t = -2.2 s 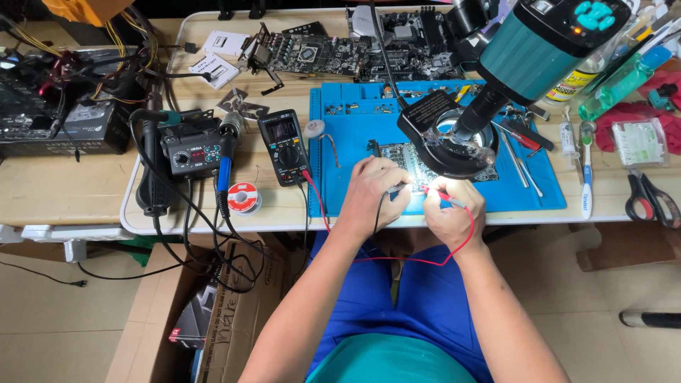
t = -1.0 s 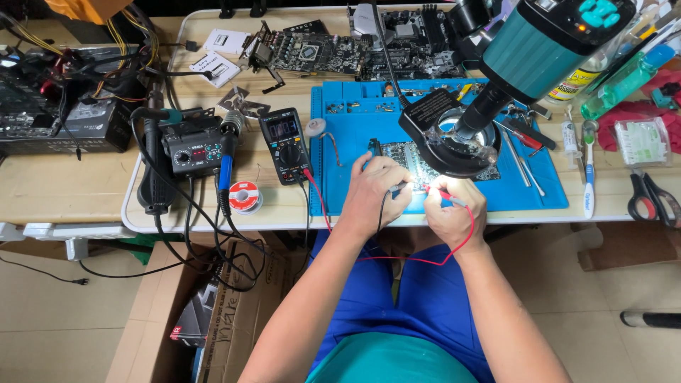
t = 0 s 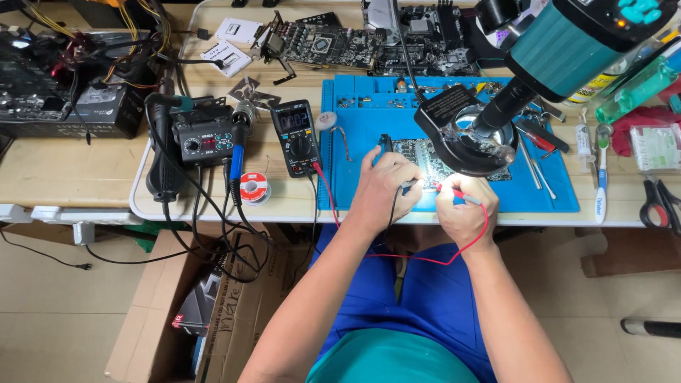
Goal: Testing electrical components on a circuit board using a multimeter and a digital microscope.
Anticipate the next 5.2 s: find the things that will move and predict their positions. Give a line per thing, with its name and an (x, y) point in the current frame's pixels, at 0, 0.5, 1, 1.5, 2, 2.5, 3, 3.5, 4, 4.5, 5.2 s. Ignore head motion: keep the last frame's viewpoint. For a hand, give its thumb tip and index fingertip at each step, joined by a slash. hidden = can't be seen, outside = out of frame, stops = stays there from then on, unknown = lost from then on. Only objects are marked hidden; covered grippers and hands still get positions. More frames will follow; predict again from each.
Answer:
red multimeter probe: (458, 193) (457, 193) (457, 193) (477, 165) (472, 147) (465, 153) (444, 168) (465, 175) (462, 188) stops
right hand: (453, 185)/(451, 187) (452, 184)/(450, 186) (452, 185)/(451, 186) (452, 166)/(459, 182) (446, 156)/(453, 170) (442, 157)/(449, 169) (443, 160)/(451, 171) (448, 169)/(457, 183) (439, 183)/(450, 186) stops

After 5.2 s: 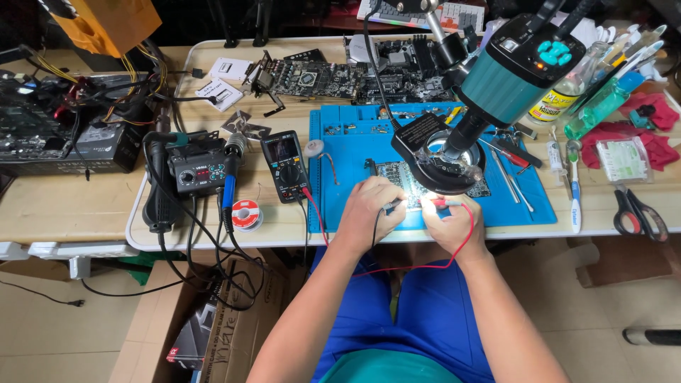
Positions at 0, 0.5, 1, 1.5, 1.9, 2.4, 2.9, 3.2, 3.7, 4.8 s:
red multimeter probe: (444, 202) (444, 205) (445, 203) (429, 192) (431, 192) (430, 192) (427, 189) stops
right hand: (426, 199)/(435, 205) (428, 200)/(436, 205) (430, 198)/(438, 206) (422, 175)/(430, 186) (424, 178)/(433, 176) (419, 174)/(429, 169) (417, 172)/(424, 172) (417, 168)/(424, 174) (413, 174)/(423, 187) (410, 183)/(420, 180)

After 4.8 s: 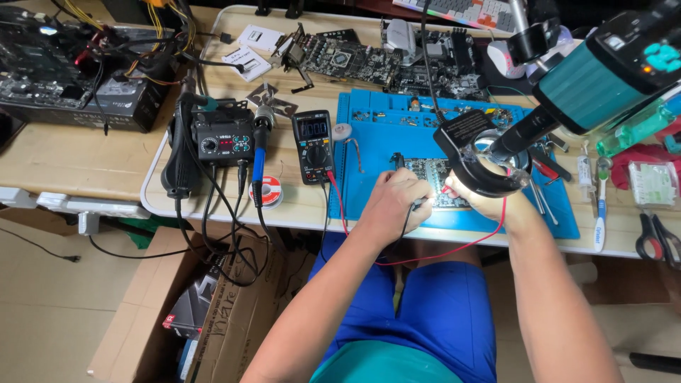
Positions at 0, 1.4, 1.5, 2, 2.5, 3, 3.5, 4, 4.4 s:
right hand: (436, 180)/(444, 178) (458, 153)/(464, 152) (459, 152)/(465, 151) (457, 155)/(462, 157) (454, 171)/(458, 174) (450, 174)/(452, 182) (455, 177)/(452, 183) (448, 175)/(454, 187) (451, 174)/(457, 190)

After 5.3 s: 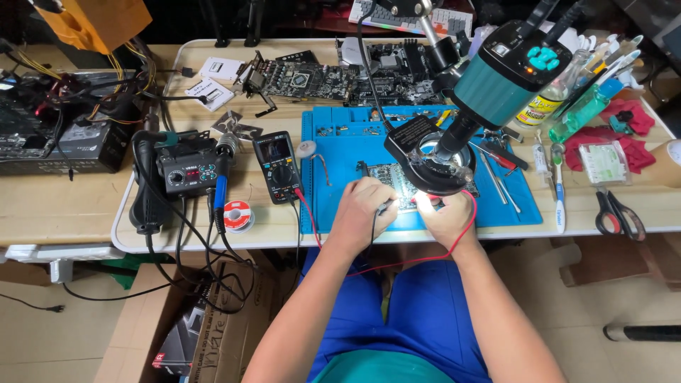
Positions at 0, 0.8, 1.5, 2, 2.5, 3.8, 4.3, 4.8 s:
red multimeter probe: (434, 197) (419, 194) (416, 192) (415, 193) (414, 193) (408, 190) (409, 190) (435, 199)
right hand: (422, 193)/(431, 206) (415, 176)/(423, 170) (405, 170)/(414, 165) (408, 172)/(419, 166) (405, 176)/(416, 170) (404, 175)/(411, 162) (406, 178)/(411, 163) (419, 193)/(428, 203)

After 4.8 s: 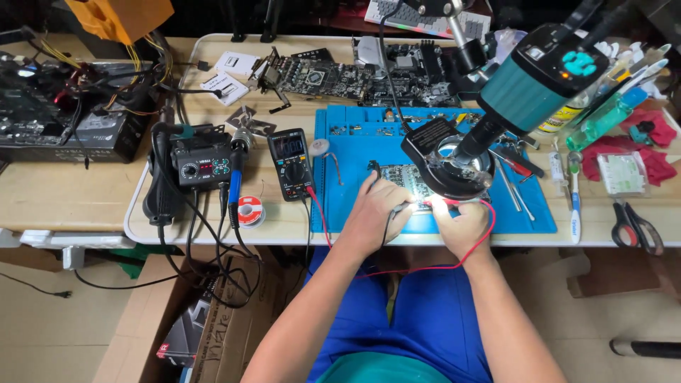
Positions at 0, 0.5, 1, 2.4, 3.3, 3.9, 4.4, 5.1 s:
black multimeter probe: (399, 209) (400, 201) (404, 183) (409, 178) stops
left hand: (412, 208)/(409, 202) (417, 204)/(415, 195) (411, 194)/(401, 198) (409, 187)/(408, 183) stops

